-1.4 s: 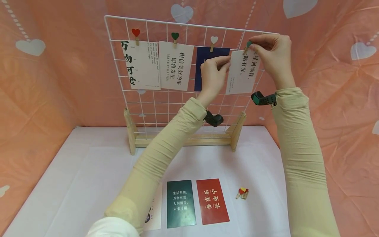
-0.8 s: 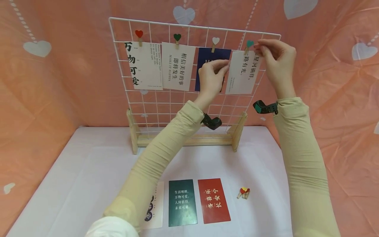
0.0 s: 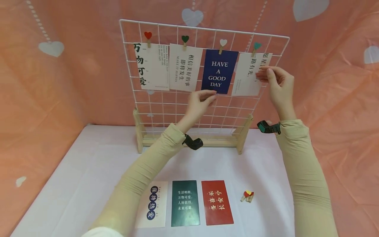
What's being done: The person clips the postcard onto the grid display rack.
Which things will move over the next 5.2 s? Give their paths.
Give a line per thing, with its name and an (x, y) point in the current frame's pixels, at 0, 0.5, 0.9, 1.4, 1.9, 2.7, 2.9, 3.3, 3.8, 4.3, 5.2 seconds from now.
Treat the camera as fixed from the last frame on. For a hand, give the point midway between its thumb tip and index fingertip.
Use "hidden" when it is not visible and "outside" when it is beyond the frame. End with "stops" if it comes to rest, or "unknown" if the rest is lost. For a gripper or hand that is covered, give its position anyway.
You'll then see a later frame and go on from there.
left hand: (214, 95) (189, 124) (170, 138) (156, 154) (148, 161) (143, 165) (141, 166) (138, 169) (136, 171) (138, 176) (141, 183)
right hand: (261, 68) (262, 84) (259, 94) (256, 106) (251, 125) (243, 151) (243, 155) (243, 165) (241, 170) (239, 174) (240, 175)

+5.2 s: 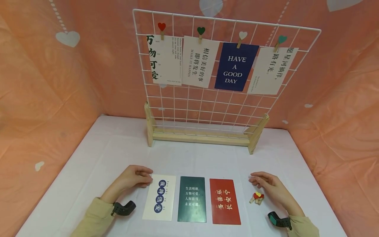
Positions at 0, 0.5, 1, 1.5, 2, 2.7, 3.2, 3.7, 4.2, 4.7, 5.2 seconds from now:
white postcard with blue circles: (159, 197) (159, 197) (159, 197) (160, 197) (160, 191) (160, 185) (161, 182) stops
left hand: (149, 177) (150, 177) (150, 177) (150, 177) (150, 171) (150, 163) stops
right hand: (250, 177) (250, 177) (250, 177) (250, 177) (256, 182) (254, 186) (252, 193) (252, 194) (251, 194) (252, 193) (254, 191)

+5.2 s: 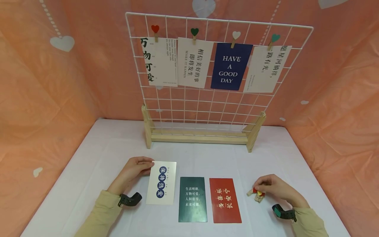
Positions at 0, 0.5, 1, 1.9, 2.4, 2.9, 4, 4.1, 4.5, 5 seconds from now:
white postcard with blue circles: (162, 182) (161, 182) (162, 182) (164, 174) (169, 169) (171, 165) (174, 154) (174, 151) (173, 143) (171, 134)
red heart clothespin: (252, 192) (254, 186) (250, 179) (242, 162) (222, 156) (210, 153) (193, 142) (193, 140) (192, 134) (190, 127)
left hand: (150, 163) (150, 163) (150, 163) (150, 156) (155, 152) (158, 148) (159, 137) (159, 135) (157, 128) (156, 120)
right hand: (253, 189) (254, 184) (250, 177) (239, 159) (221, 153) (208, 151) (191, 139) (191, 137) (189, 132) (188, 123)

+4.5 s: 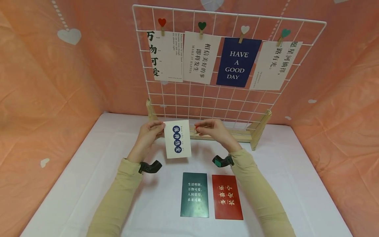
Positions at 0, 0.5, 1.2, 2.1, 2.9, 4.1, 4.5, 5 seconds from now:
white postcard with blue circles: (177, 139) (175, 131) (173, 122) (172, 114) (171, 110) stops
red heart clothespin: (196, 130) (194, 123) (191, 115) (184, 106) (181, 100) (177, 98) (177, 97) (174, 95)
left hand: (161, 124) (160, 116) (157, 106) (157, 99) (156, 96) stops
right hand: (193, 128) (192, 120) (189, 112) (183, 105) (181, 99) (177, 95) (175, 93) (174, 91)

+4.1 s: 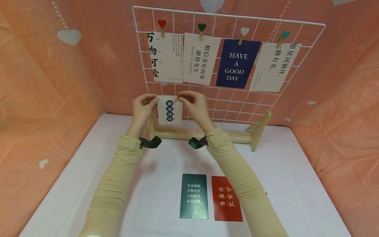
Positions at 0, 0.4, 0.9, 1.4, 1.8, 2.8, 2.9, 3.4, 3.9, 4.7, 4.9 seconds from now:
red heart clothespin: (177, 99) (177, 98) (174, 96) (171, 95) (170, 95) (169, 94) stops
right hand: (177, 96) (175, 94) (174, 92) (170, 91) stops

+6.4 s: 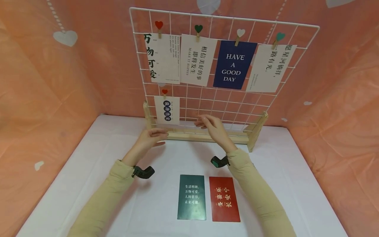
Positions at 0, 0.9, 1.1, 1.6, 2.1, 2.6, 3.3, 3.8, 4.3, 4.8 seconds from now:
left hand: (164, 133) (170, 150) (170, 152) (174, 158) (178, 163) (178, 165) (178, 169) (179, 172) (179, 175) (179, 176)
right hand: (197, 117) (228, 130) (235, 134) (250, 149) (257, 165) (261, 175) (259, 179) stops

